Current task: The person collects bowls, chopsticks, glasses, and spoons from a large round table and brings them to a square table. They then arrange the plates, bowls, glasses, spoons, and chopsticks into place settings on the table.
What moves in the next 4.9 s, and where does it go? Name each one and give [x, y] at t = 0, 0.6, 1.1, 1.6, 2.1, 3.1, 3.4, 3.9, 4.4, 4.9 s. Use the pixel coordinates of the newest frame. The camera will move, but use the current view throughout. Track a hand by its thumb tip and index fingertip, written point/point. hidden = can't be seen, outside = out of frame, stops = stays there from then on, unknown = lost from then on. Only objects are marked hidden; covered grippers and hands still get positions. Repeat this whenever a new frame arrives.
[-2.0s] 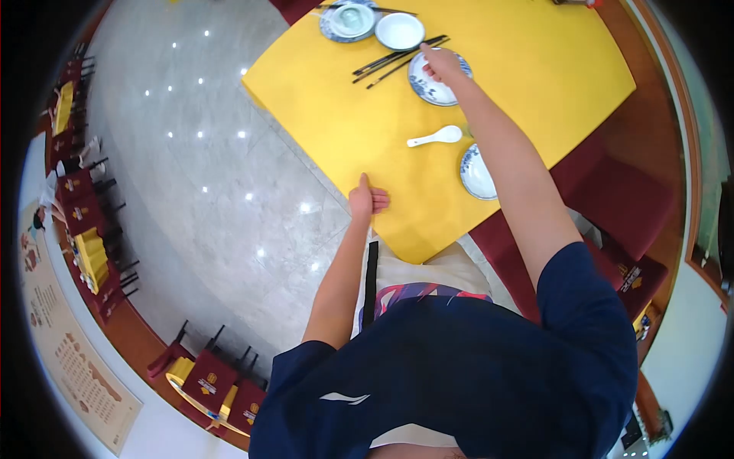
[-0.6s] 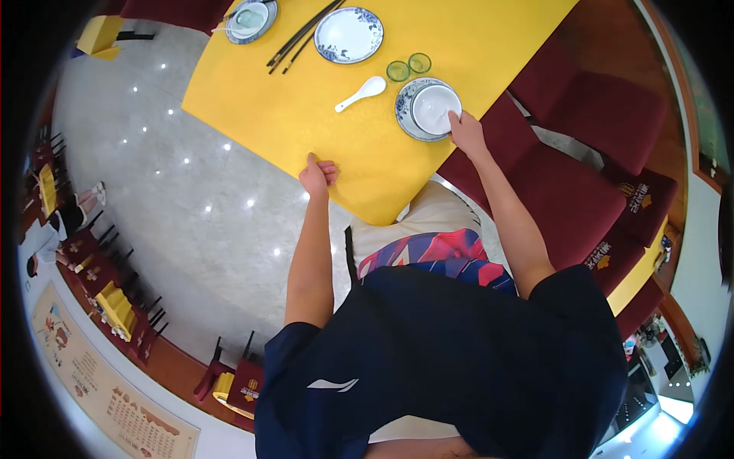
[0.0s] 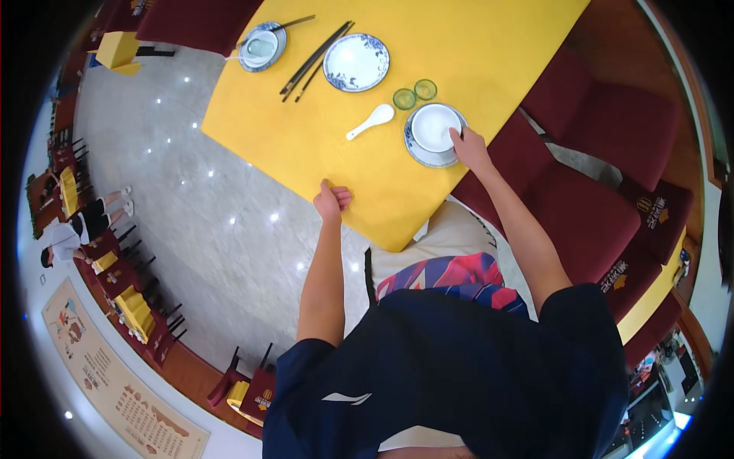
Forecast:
small white bowl: [436, 127] [431, 133] [431, 133] [431, 133] [431, 133] [432, 127] [501, 51] [537, 5] stops
blue-patterned white plate: [356, 62] [354, 62] [364, 58] [513, 10] [522, 13] stops
left hand: [324, 180]/[343, 191] [354, 147]/[357, 175] stops
right hand: [450, 129]/[457, 138] [369, 50]/[380, 48] [386, 52]/[397, 62] [526, 23]/[528, 37] [502, 59]/[506, 79] [449, 120]/[463, 130] [514, 53]/[518, 70] [545, 14]/[545, 21] [540, 14]/[541, 26] [429, 97]/[415, 74]

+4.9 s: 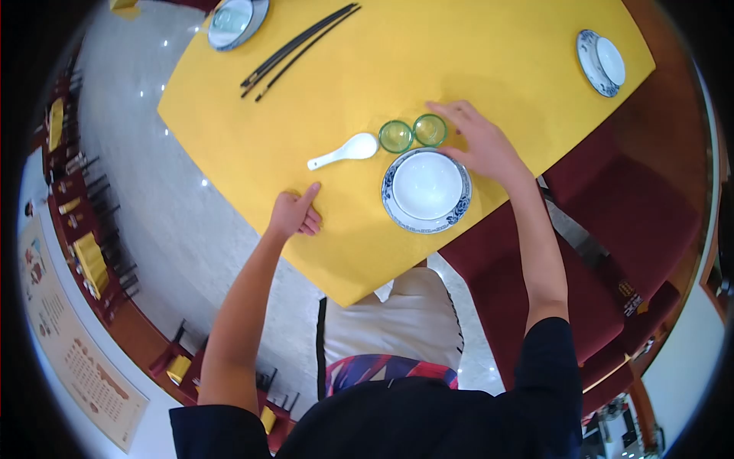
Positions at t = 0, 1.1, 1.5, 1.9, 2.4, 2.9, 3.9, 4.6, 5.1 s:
green-tinted drinking glass: [429, 131] [614, 61] stops
green-tinted drinking glass: [396, 137] [396, 137] [396, 137] [396, 137] [400, 130] [447, 161] [443, 187] stops
white ceramic spoon: [346, 150] [346, 150] [346, 150] [346, 150] [346, 150] [346, 150] [334, 155] [454, 84] [639, 84]
right hand: [445, 149]/[434, 109] [610, 54]/[625, 53] [606, 52]/[619, 50] [592, 44]/[616, 35] [389, 140]/[402, 123] [444, 173]/[449, 136] [350, 165]/[346, 157] [460, 88]/[465, 82] [643, 93]/[643, 93]

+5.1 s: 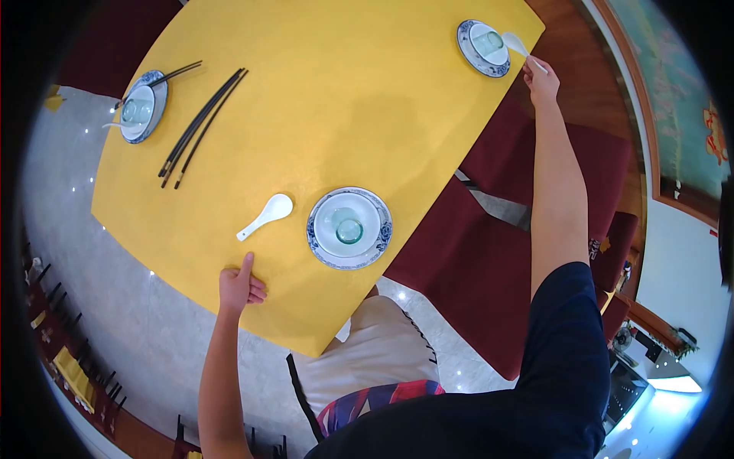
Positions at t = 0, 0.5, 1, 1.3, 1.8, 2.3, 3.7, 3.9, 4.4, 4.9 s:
white ceramic spoon: [523, 50] [503, 54] [501, 58] [501, 58] [501, 58] [501, 58] hidden hidden hidden hidden
white ceramic spoon: [267, 215] [267, 215] [267, 215] [276, 216] [389, 196] [378, 208] [385, 210] stops
bunch of black chopsticks: [201, 124] [201, 124] [201, 124] [201, 124] [201, 124] [201, 124] [266, 220] [279, 287] [291, 294] [310, 311]
left hand: [250, 253]/[258, 287] [249, 254]/[256, 287] [246, 257]/[252, 289] [249, 256]/[255, 288] [254, 254]/[260, 286] [229, 213]/[228, 219] [282, 237]/[276, 235] [282, 255]/[281, 258] [306, 260]/[310, 247] [319, 283]/[316, 258]
right hand: [529, 58]/[528, 58] [501, 54]/[505, 54] [249, 229]/[241, 218] [258, 232]/[251, 229] [402, 219]/[405, 211] [395, 232]/[400, 222] [288, 277]/[293, 237] [286, 291]/[283, 266] [292, 293]/[285, 291] [284, 322]/[297, 311]

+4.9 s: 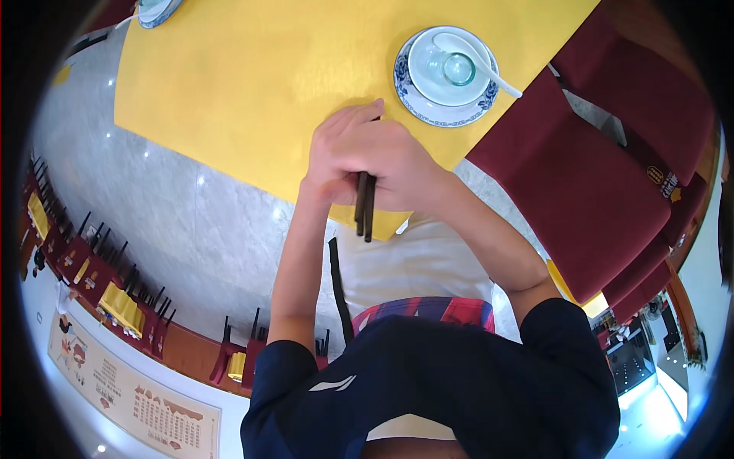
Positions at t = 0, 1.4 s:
bunch of black chopsticks: [367, 181] [324, 155]
left hand: [381, 146]/[379, 110] [253, 138]/[277, 117]
right hand: [323, 196]/[346, 178] [396, 168]/[396, 161]

